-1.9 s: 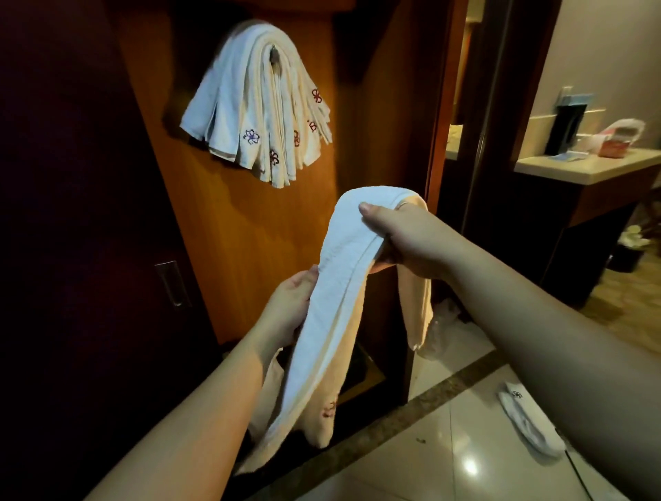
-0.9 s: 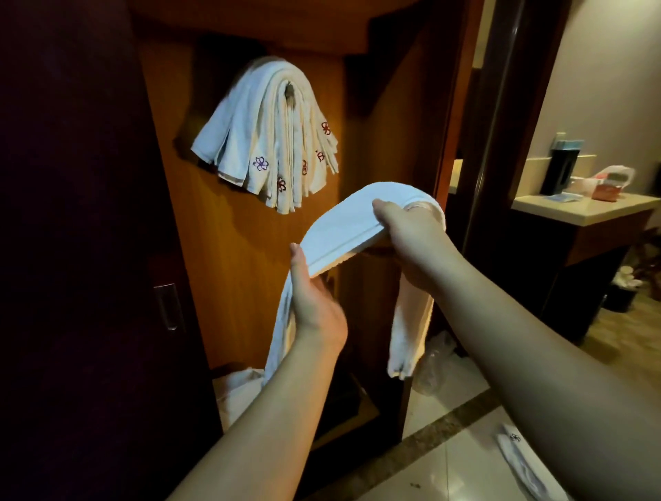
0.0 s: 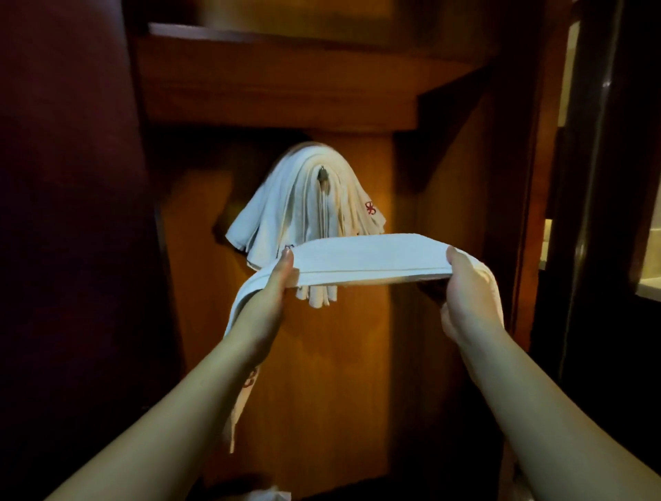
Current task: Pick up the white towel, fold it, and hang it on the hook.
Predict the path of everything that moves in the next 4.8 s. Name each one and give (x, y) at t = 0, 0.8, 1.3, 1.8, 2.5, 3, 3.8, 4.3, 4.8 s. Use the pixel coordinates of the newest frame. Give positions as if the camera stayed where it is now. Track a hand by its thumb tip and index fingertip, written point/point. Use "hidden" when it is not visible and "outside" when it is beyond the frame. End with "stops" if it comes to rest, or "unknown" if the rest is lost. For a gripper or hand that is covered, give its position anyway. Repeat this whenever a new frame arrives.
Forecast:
white towel with red flower: (370, 256) (319, 141) (307, 135) (312, 139) (307, 139) (299, 143) (306, 138) (306, 138) hidden
left hand: (290, 252)/(298, 262) (264, 121)/(287, 145) (256, 112)/(268, 136) (266, 118)/(270, 137) (265, 145)/(271, 158) (265, 170)/(271, 179) (242, 230)/(245, 238) (319, 310)/(315, 302) outside/(421, 497)
right hand: (447, 249)/(445, 254) (373, 132)/(368, 144) (356, 115)/(350, 134) (358, 123)/(355, 128) (354, 141)/(343, 158) (352, 178)/(347, 179) (375, 224)/(371, 234) (384, 307)/(384, 302) outside

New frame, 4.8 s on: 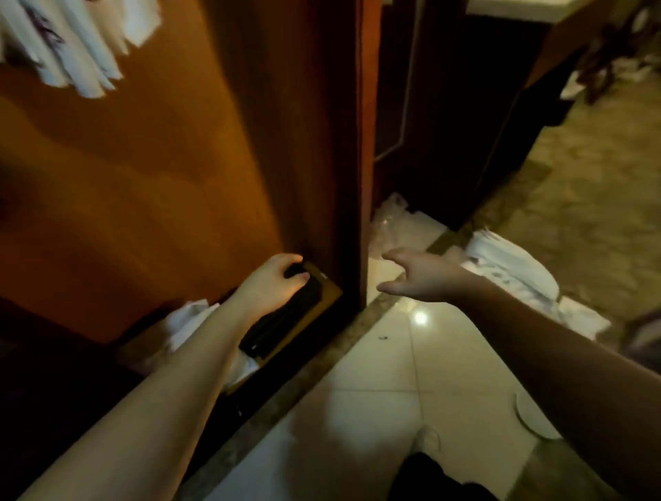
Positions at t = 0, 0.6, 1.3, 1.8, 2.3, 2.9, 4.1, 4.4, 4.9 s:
white towel with purple flower: hidden (475, 292) (475, 292) (475, 292) (473, 288) (490, 274) (574, 138) (574, 125) (560, 175)
left hand: (307, 270)/(302, 252) (475, 269)/(464, 261) (503, 229)/(495, 232) (497, 256)/(493, 260) (487, 290)/(484, 294) (497, 276)/(498, 275) (577, 112)/(583, 107) (588, 92)/(601, 80) (573, 84)/(577, 45)
right hand: (375, 284)/(382, 252) (546, 310)/(551, 303) (571, 276)/(577, 286) (530, 287)/(530, 294) (490, 303)/(497, 308) (503, 284)/(502, 282) (616, 104)/(632, 95) (622, 81)/(626, 73) (599, 48)/(582, 47)

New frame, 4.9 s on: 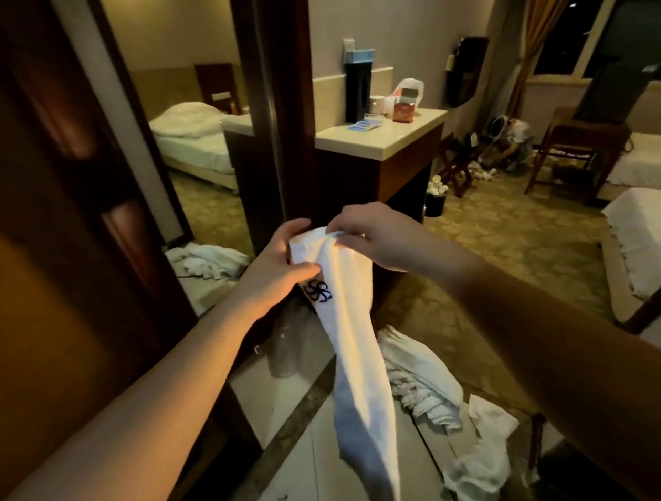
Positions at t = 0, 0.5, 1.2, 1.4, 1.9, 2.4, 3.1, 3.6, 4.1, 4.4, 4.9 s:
white towel with purple flower: (356, 346) outside outside outside outside hidden hidden hidden hidden hidden hidden
left hand: (318, 272)/(315, 230) outside unknown
right hand: (333, 235)/(323, 231) (127, 421)/(113, 399) outside outside outside unknown

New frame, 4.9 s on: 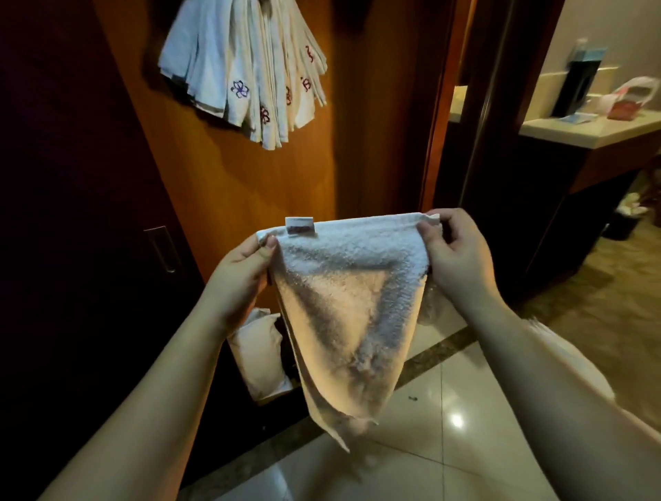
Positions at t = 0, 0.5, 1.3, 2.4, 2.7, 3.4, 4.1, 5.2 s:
white towel with purple flower: (349, 310) (360, 339) (328, 346) (324, 367) (322, 352) (348, 313) (334, 296) (328, 157)
left hand: (276, 236)/(296, 231) (278, 231)/(298, 229) (264, 251)/(282, 257) (314, 289)/(343, 283) (307, 287)/(325, 270) (326, 277)/(325, 277) (326, 208)/(318, 213) (281, 217)/(325, 222)
right hand: (419, 223)/(423, 215) (434, 211)/(431, 209) (385, 266)/(367, 268) (341, 288)/(320, 299) (328, 271)/(319, 262) (348, 163)/(323, 176) (362, 240)/(318, 271) (348, 138)/(337, 145)

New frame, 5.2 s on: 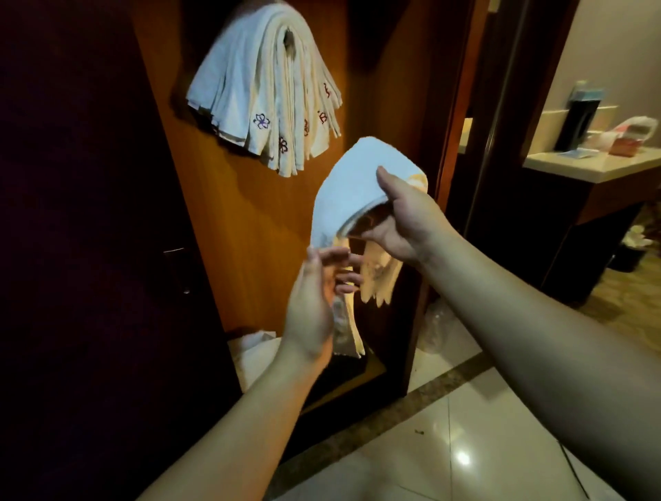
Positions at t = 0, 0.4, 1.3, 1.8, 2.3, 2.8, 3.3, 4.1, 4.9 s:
white towel with purple flower: (353, 191) (339, 121) (342, 114) (315, 44) outside outside outside outside outside
left hand: (310, 247)/(349, 252) (325, 194)/(328, 206) (253, 88)/(268, 102) (238, 12)/(264, 41) outside outside outside outside (205, 15)/(215, 34)
right hand: (371, 173)/(359, 178) (359, 97)/(354, 112) (417, 113)/(416, 114) (384, 28)/(370, 46) outside outside outside/(312, 3) (335, 3)/(316, 14) (318, 41)/(310, 53)

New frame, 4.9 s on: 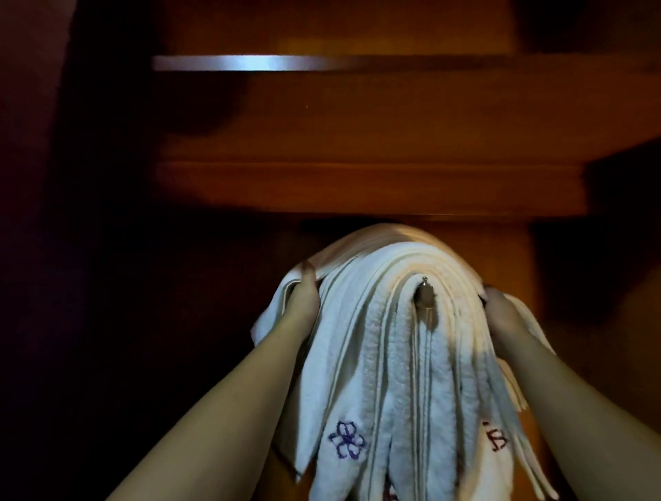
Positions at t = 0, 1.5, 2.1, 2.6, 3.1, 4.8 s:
left hand: (307, 259)/(323, 275) outside unknown

